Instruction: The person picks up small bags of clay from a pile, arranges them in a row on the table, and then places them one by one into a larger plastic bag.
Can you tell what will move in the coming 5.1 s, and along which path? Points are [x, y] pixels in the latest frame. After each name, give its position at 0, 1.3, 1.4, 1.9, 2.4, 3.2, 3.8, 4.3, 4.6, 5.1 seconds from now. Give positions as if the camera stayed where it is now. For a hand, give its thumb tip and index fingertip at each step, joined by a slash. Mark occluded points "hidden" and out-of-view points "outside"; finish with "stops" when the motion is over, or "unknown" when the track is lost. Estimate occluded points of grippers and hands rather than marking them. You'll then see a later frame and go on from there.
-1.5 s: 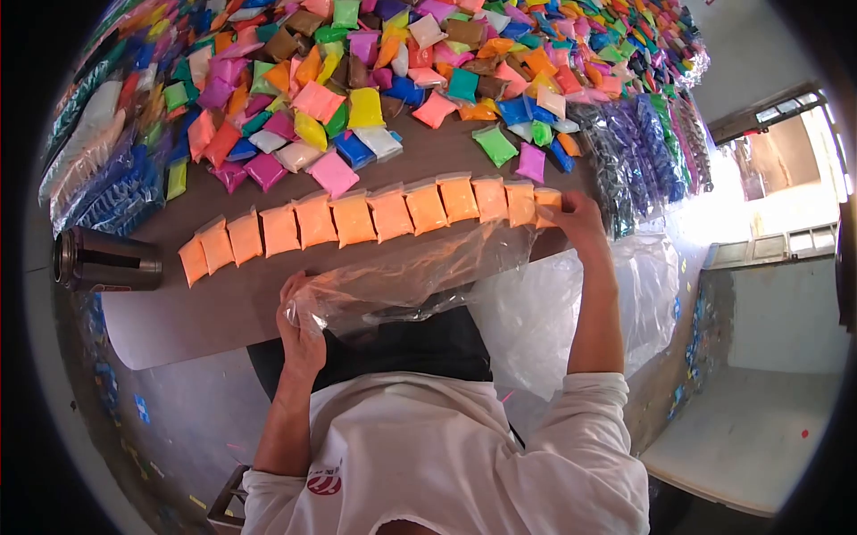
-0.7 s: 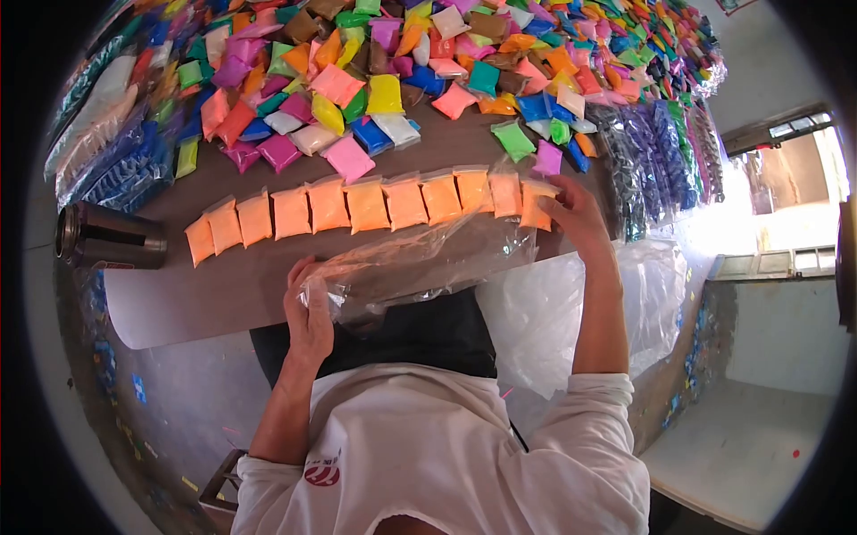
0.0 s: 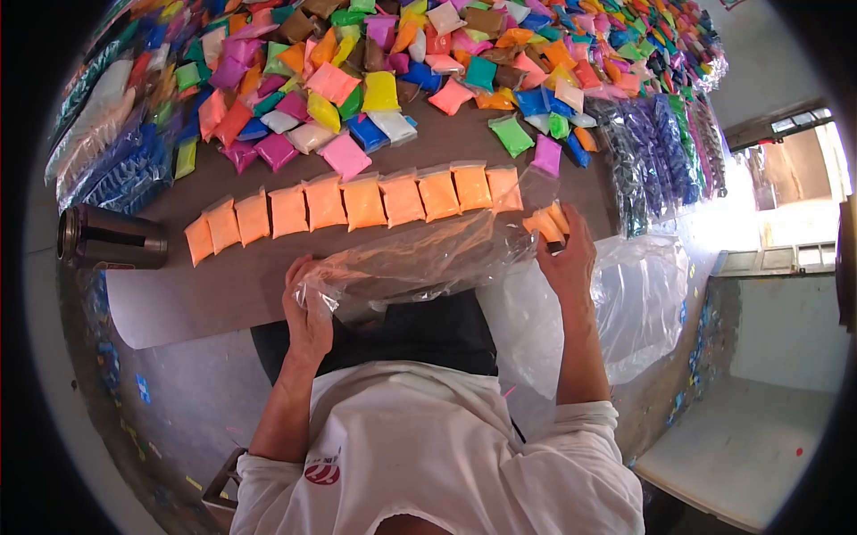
long clear plastic bag: [418, 263] [410, 260] [395, 264] [387, 277] [398, 274] [405, 282] [403, 282] [402, 282] [402, 280] [401, 267]
orange clay packet: [553, 221] [349, 286] [347, 292] [324, 293] [326, 289] [338, 288] stops
orange clay packet: [540, 227] [339, 291] [331, 294] [312, 293] [313, 287] [319, 287] stops
orange clay packet: [503, 190] [503, 190] [503, 190] [503, 190] [503, 190] [503, 190] [502, 185] [471, 191] [590, 202] [393, 292]
orange clay packet: [471, 187] [471, 187] [471, 187] [471, 187] [471, 187] [471, 187] [471, 187] [471, 187] [580, 213] [374, 300]
left hand: [311, 287]/[321, 268] [317, 282]/[333, 263] [316, 284]/[332, 264] [301, 285]/[322, 260] [316, 283]/[323, 263] [332, 277]/[325, 264] stops
right hand: [539, 232]/[562, 203] [340, 305]/[349, 261] [335, 318]/[340, 263] [327, 308]/[315, 270] [341, 306]/[325, 272] [518, 187]/[531, 176] [503, 186]/[510, 188] [462, 191]/[475, 182] [587, 191]/[595, 179] [378, 298]/[399, 271]

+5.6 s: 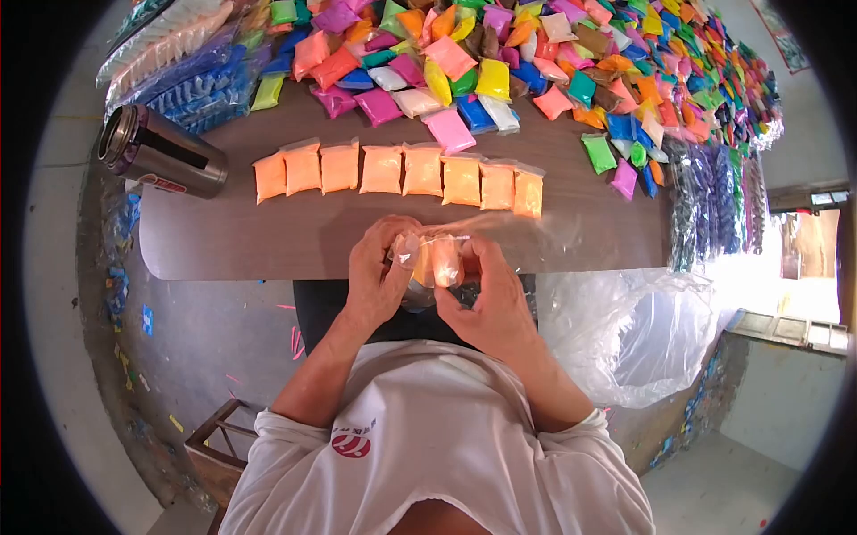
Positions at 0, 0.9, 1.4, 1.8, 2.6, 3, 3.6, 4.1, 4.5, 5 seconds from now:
long clear plastic bag: [485, 249] [491, 256] [484, 254] [481, 258] [490, 266] [487, 269] [492, 267] [475, 233] [476, 240] [479, 239]
orange clay packet: [439, 262] [437, 263] [433, 263] [434, 266] [438, 268] [436, 269] [439, 268] [428, 255] [422, 256] [424, 249]
orange clay packet: [528, 193] [528, 193] [528, 193] [528, 193] [542, 189] [504, 188] [624, 306] [508, 218] [483, 246] [477, 255]
orange clay packet: [497, 186] [497, 186] [497, 186] [497, 186] [497, 186] [497, 186] [615, 323] [494, 225] [468, 247] [461, 252]
left hand: [418, 244]/[414, 233] [425, 248]/[415, 230] [426, 250]/[415, 229] [420, 248]/[415, 227] [421, 248]/[415, 230] [413, 247]/[412, 230] [416, 242]/[416, 229] [375, 215]/[394, 214] [382, 225]/[399, 214] [391, 230]/[402, 221]
right hand: [443, 289]/[462, 254] [480, 303]/[484, 276] [456, 279]/[453, 242] [459, 302]/[461, 265] [542, 192]/[541, 170] [504, 201]/[507, 166] [640, 323]/[621, 284] [498, 225]/[526, 202] [465, 259]/[498, 211] [461, 281]/[476, 233]

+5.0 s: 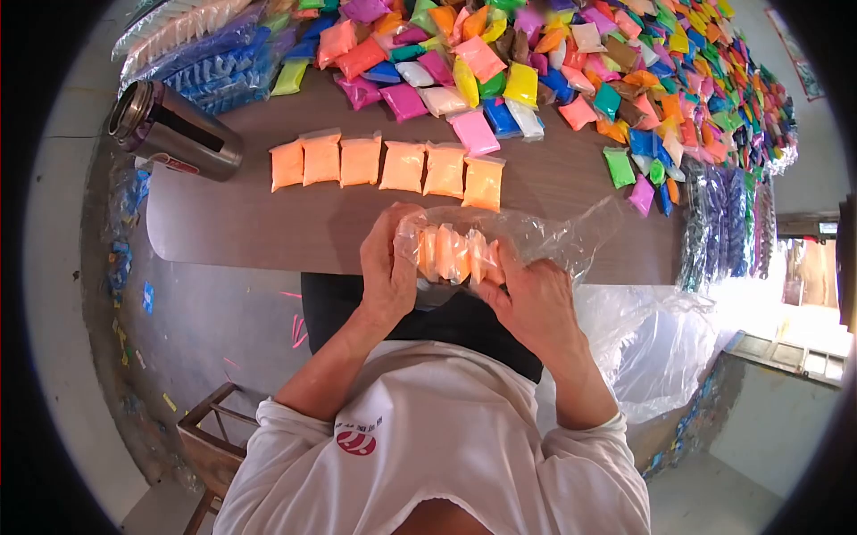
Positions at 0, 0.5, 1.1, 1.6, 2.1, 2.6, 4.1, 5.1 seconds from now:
long clear plastic bag: [498, 246] [492, 254] [490, 250] [492, 252] [494, 257] [495, 253] [494, 258] [476, 262]
orange clay packet: [494, 261] [496, 268] [493, 266] [495, 266] [498, 269] [501, 268] [492, 276] [485, 280]
orange clay packet: [482, 185] [482, 185] [480, 180] [453, 182] [648, 293] [569, 248] [522, 270] [512, 284]
orange clay packet: [443, 173] [443, 173] [443, 173] [443, 173] [630, 302] [559, 252] [508, 265] [503, 276]
right hand: [476, 286]/[495, 239] [527, 186]/[536, 161] [482, 194]/[492, 169] [451, 181]/[463, 151] [643, 306]/[655, 256] [562, 256]/[585, 241] [515, 303]/[523, 257] [472, 135]/[465, 123]

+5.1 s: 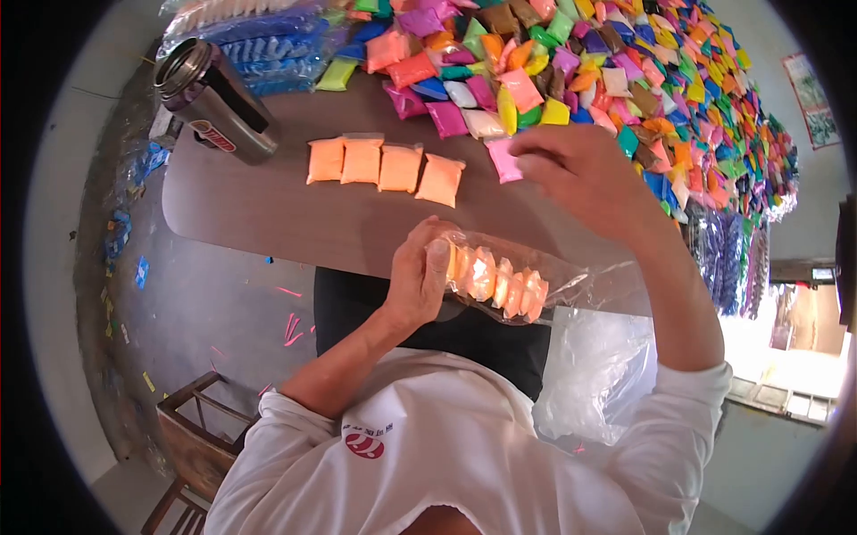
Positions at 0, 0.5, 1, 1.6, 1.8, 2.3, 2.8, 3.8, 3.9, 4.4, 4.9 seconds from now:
long clear plastic bag: [506, 277] [511, 277] [506, 278] [515, 283] [524, 284] [520, 279] [514, 266] [519, 232] [518, 233] [520, 236] [512, 237]
orange clay packet: [514, 294] [511, 292] [511, 293] [517, 295] [516, 296] [518, 293] [519, 292] [523, 247] stops
orange clay packet: [502, 284] [498, 282] [498, 283] [504, 285] [504, 284] [504, 282] [506, 282] [509, 239] stops
orange clay packet: [537, 300] [532, 297] [533, 297] [542, 300] [543, 301] [546, 295] [547, 293] [548, 249] stops
orange clay packet: [528, 293] [521, 292] [521, 291] [532, 292] [534, 293] [535, 290] [536, 289] [538, 244] stops
orange clay packet: [439, 181] [448, 181] [399, 176] [667, 272] [627, 325] [596, 289] [581, 274] [574, 255] stops
orange clay packet: [399, 169] [399, 169] [399, 169] [652, 280] [618, 331] [585, 299] [569, 277] [559, 253] stops
left hand: [442, 241]/[458, 240] [446, 246]/[458, 242] [446, 249]/[456, 242] [445, 246]/[459, 241] [443, 244]/[459, 241] [441, 245]/[458, 240] [438, 228]/[458, 240] [436, 194]/[451, 203] stops
right hand: [527, 163]/[518, 150] [455, 194]/[471, 172] [399, 183]/[412, 149] [654, 302]/[678, 248] [622, 343]/[635, 313] [596, 312]/[606, 282] [584, 288]/[586, 263] [568, 255]/[567, 233] [570, 251]/[568, 237] [658, 216]/[639, 211] [391, 116]/[390, 113]

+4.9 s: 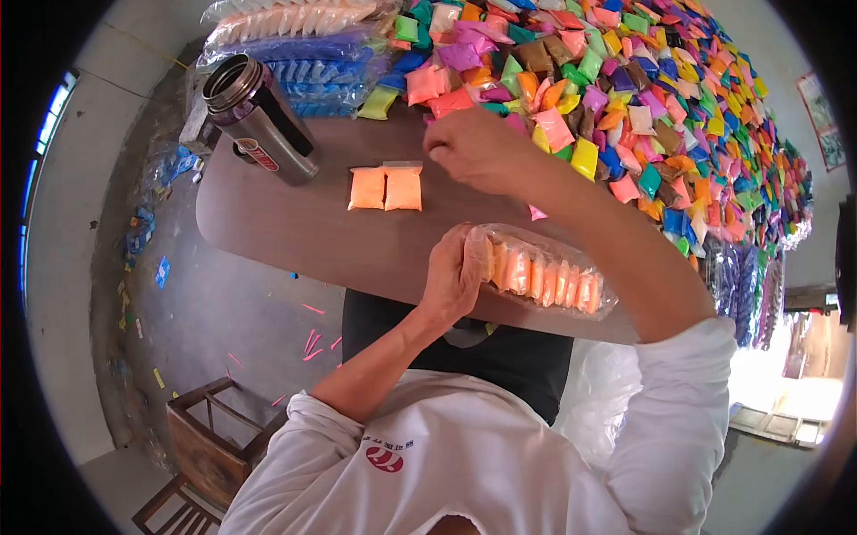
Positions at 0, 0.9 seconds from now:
orange clay packet: [403, 187] [657, 279]
right hand: [436, 153]/[434, 149] [671, 284]/[675, 280]

